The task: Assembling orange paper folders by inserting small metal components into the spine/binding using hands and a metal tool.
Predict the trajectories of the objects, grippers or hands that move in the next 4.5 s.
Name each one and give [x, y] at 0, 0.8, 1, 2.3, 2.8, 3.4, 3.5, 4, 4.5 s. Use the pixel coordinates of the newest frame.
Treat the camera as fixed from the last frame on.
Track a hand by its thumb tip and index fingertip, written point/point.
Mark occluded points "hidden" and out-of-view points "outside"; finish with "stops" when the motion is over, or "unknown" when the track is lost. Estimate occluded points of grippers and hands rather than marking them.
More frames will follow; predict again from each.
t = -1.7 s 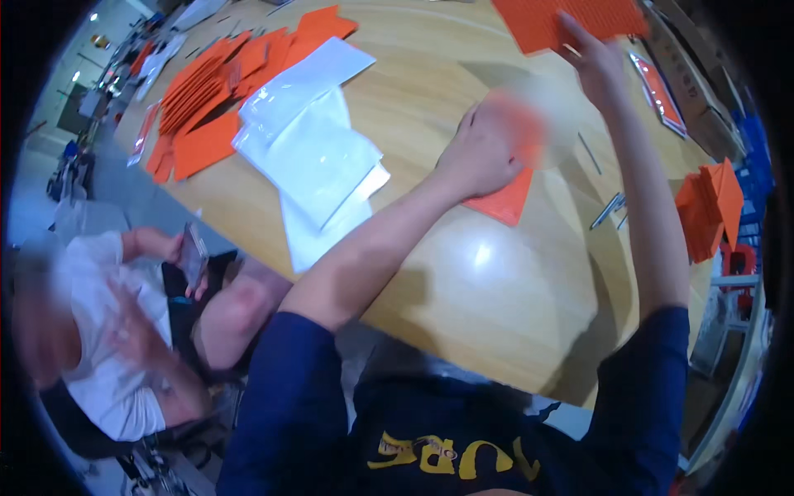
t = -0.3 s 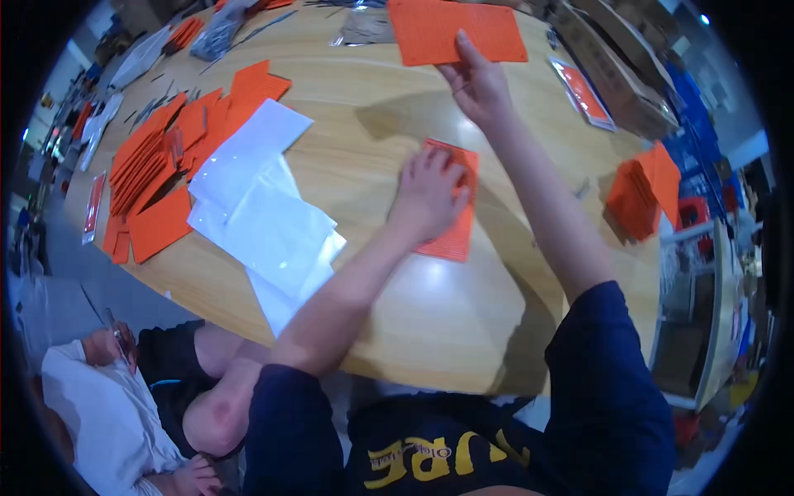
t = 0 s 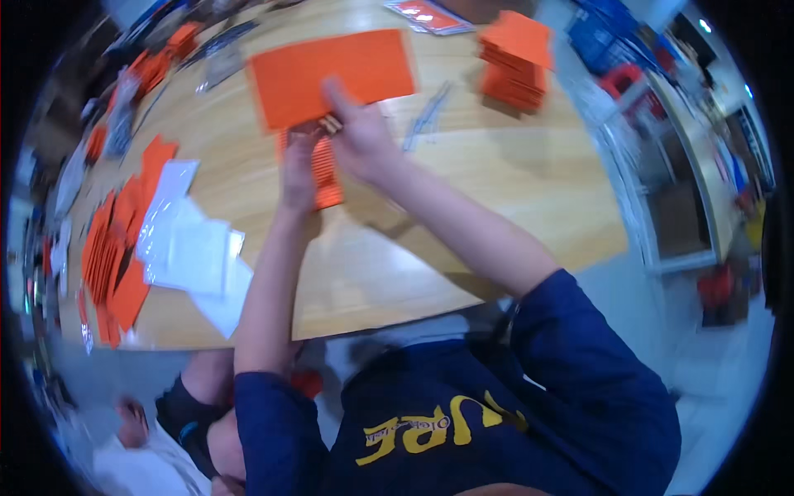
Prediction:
orange ribbed sheet: [331, 77] [353, 141] [355, 149] [358, 203] [357, 203] [361, 205] [362, 205] [365, 205] [366, 213]
thin metal binding strip: hidden hidden hidden [409, 105] [400, 118] [403, 116] [404, 119] [397, 128] [396, 148]
left hand: [316, 136]/[335, 119] [337, 122]/[334, 106] [328, 116]/[337, 112] [359, 162]/[361, 168] [361, 166]/[362, 171] [366, 167]/[367, 170] [367, 168]/[370, 170] [373, 172]/[374, 172] [374, 181]/[376, 180]
right hand: [339, 83]/[331, 85] [465, 127]/[463, 120] [473, 119]/[467, 112] [415, 109]/[404, 101] [404, 123]/[395, 120] [413, 110]/[412, 94] [411, 115]/[407, 102] [405, 123]/[395, 116] [399, 149]/[388, 146]

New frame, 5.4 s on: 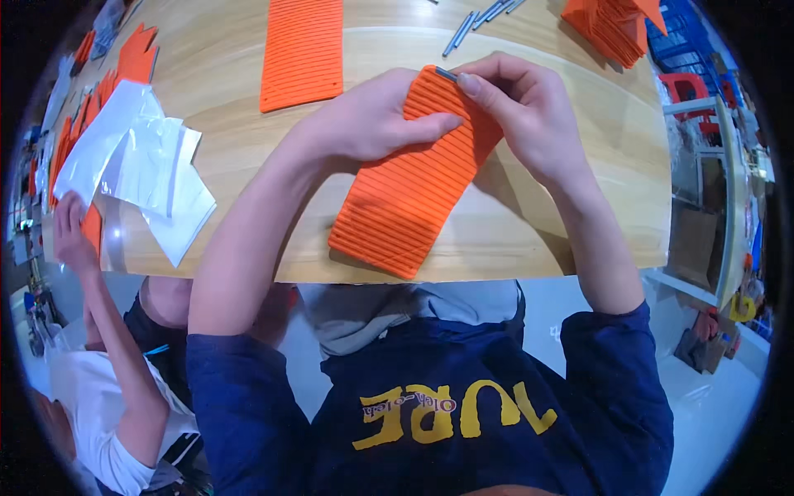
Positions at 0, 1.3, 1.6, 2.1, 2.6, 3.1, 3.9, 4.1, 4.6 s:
orange ribbed sheet: [303, 50] [303, 50] [303, 50] [303, 50] [322, 43] [261, 11] [248, 35] stops
orange ribbed sheet: [413, 174] [424, 169] [447, 143] [448, 148] [316, 48] [257, 20] [231, 39] [225, 48] [225, 48]
orange ribbed sheet: hidden hidden hidden hidden hidden hidden outside outside [358, 65]
thin metal binding strip: [457, 78] hidden hidden [485, 39] hidden hidden hidden hidden hidden
left hand: [450, 125]/[447, 128] [461, 80]/[440, 68] [455, 82]/[449, 68] [454, 105]/[461, 89] [343, 53]/[288, 28] [299, 20]/outside [238, 40]/[240, 23] [241, 24]/[261, 6] [339, 48]/[349, 19]
right hand: [464, 83]/[453, 80] [471, 80]/[484, 90] [500, 58]/[484, 60] [504, 51]/[481, 47] [481, 83]/[469, 64] [459, 110]/[448, 94] [657, 33]/[660, 19] [673, 41]/[677, 29] [440, 41]/[432, 13]

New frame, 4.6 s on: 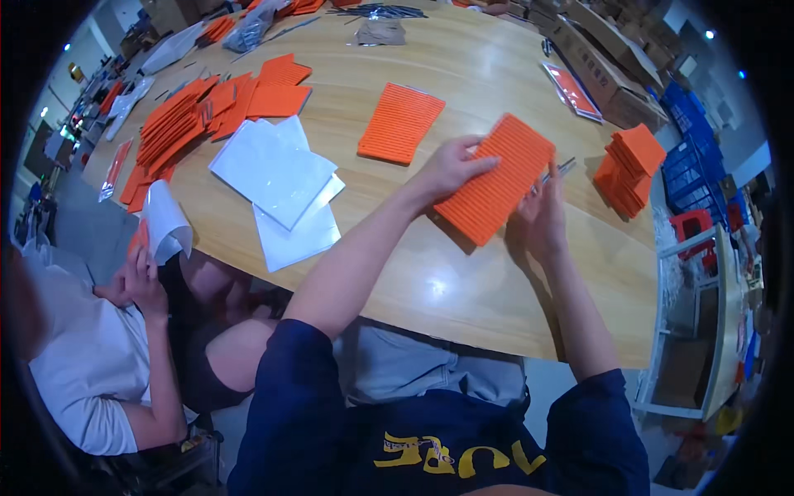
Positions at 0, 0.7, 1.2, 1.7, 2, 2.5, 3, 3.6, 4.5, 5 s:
orange ribbed sheet: [495, 180] [520, 83] [389, 23] [426, 11] [486, 47] [447, 137] [474, 169] [470, 164] [464, 233] [472, 245]
bunch of thin metal strips: [557, 171] [557, 171] [557, 171] [557, 171] [557, 171] [545, 181] [550, 189] [553, 189] [560, 188] [560, 188]
left hand: [491, 165]/[494, 148] [490, 174]/[493, 159] [513, 231]/[523, 207] [512, 227]/[521, 215] [502, 190]/[507, 177] [439, 118]/[448, 113] [468, 144]/[472, 140] [466, 135]/[470, 132] [488, 200]/[482, 203] [499, 216]/[490, 221]
right hand: [548, 180]/[540, 160] [539, 40]/[519, 28] outside outside [515, 36]/[546, 29] [527, 187]/[542, 160] [528, 205]/[525, 191] [548, 147]/[540, 135] [546, 206]/[542, 198] [551, 204]/[544, 196]

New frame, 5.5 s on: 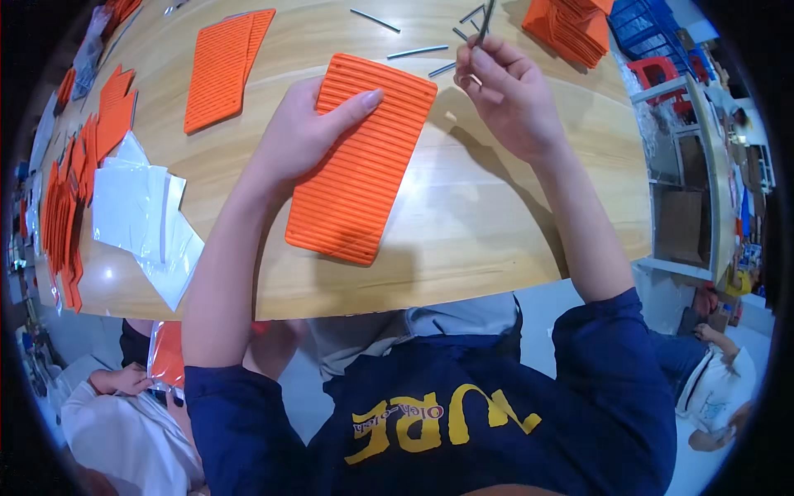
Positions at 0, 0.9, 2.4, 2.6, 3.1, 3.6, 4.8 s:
orange ribbed sheet: [360, 156] [365, 159] [371, 174] [371, 173] [371, 175] [375, 179] [413, 168]
thin metal binding strip: [485, 25] [452, 64] [434, 91] [437, 95] [436, 90] [424, 88] hidden
left hand: [375, 96]/[368, 110] [382, 97]/[379, 105] [402, 124]/[395, 118] [404, 125]/[396, 118] [404, 123]/[397, 117] [415, 121]/[406, 125] [431, 125]/[417, 129]
right hand: [482, 57]/[466, 44] [469, 62]/[457, 50] [440, 89]/[429, 92] [439, 89]/[427, 91] [443, 89]/[427, 87] [435, 91]/[423, 95] [460, 71]/[445, 69]

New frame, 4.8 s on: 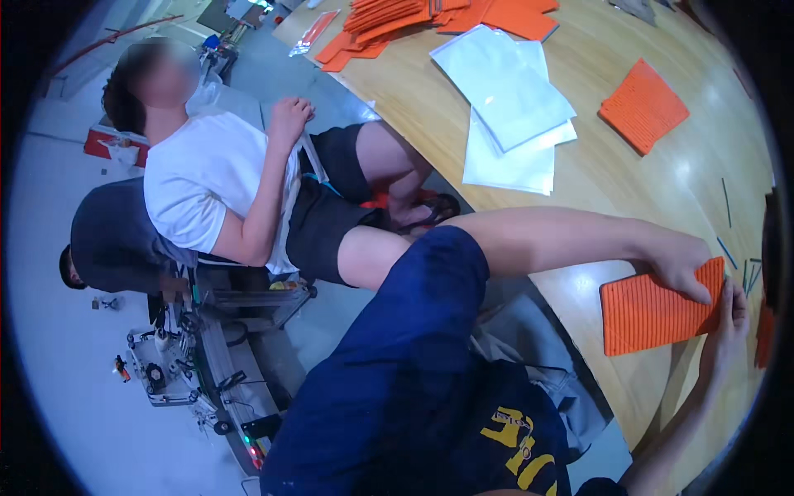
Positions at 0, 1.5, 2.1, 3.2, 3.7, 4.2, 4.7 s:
left hand: [700, 303]/[689, 293] [698, 290]/[691, 288] [695, 300]/[687, 299] [696, 298]/[688, 289] [694, 300]/[689, 292] [710, 257]/[720, 240] [711, 257]/[717, 235]
right hand: [729, 289]/[723, 277] [718, 275]/[711, 270] [720, 272]/[713, 274] [718, 281]/[714, 281] [713, 273]/[709, 275] [718, 265]/[721, 258] [715, 267]/[724, 268]

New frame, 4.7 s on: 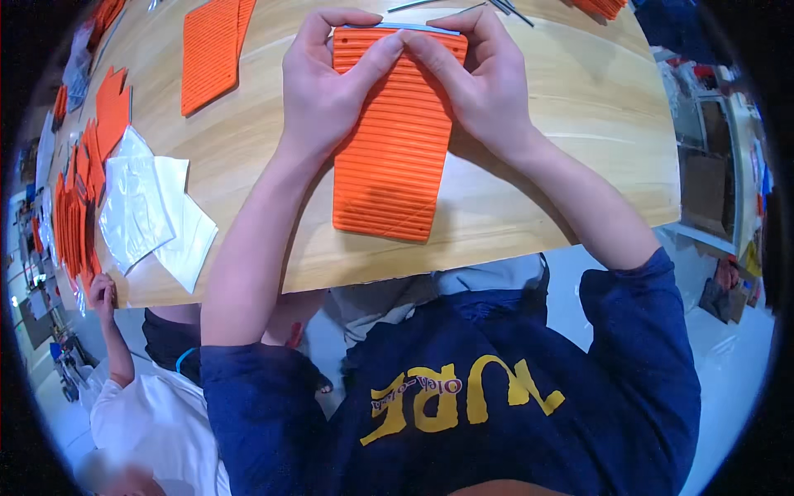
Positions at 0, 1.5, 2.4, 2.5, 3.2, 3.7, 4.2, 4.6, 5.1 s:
orange ribbed sheet: [395, 134] [371, 119] [261, 9] [211, 38] [211, 36] [201, 35] [202, 48] stops
thin metal binding strip: [409, 27] [375, 13] outside outside hidden hidden hidden hidden hidden
left hand: [391, 42]/[373, 18] [374, 26]/[365, 13] [261, 10]/[230, 0] [220, 22]/[197, 15] [246, 47]/[223, 25] [240, 61]/[219, 35] [280, 31]/outside [286, 3]/outside [261, 4]/outside
right hand: [408, 40]/[424, 23] [418, 92]/[402, 5] [411, 79]/[399, 8] [416, 85]/[389, 26] [477, 11]/outside outside unknown

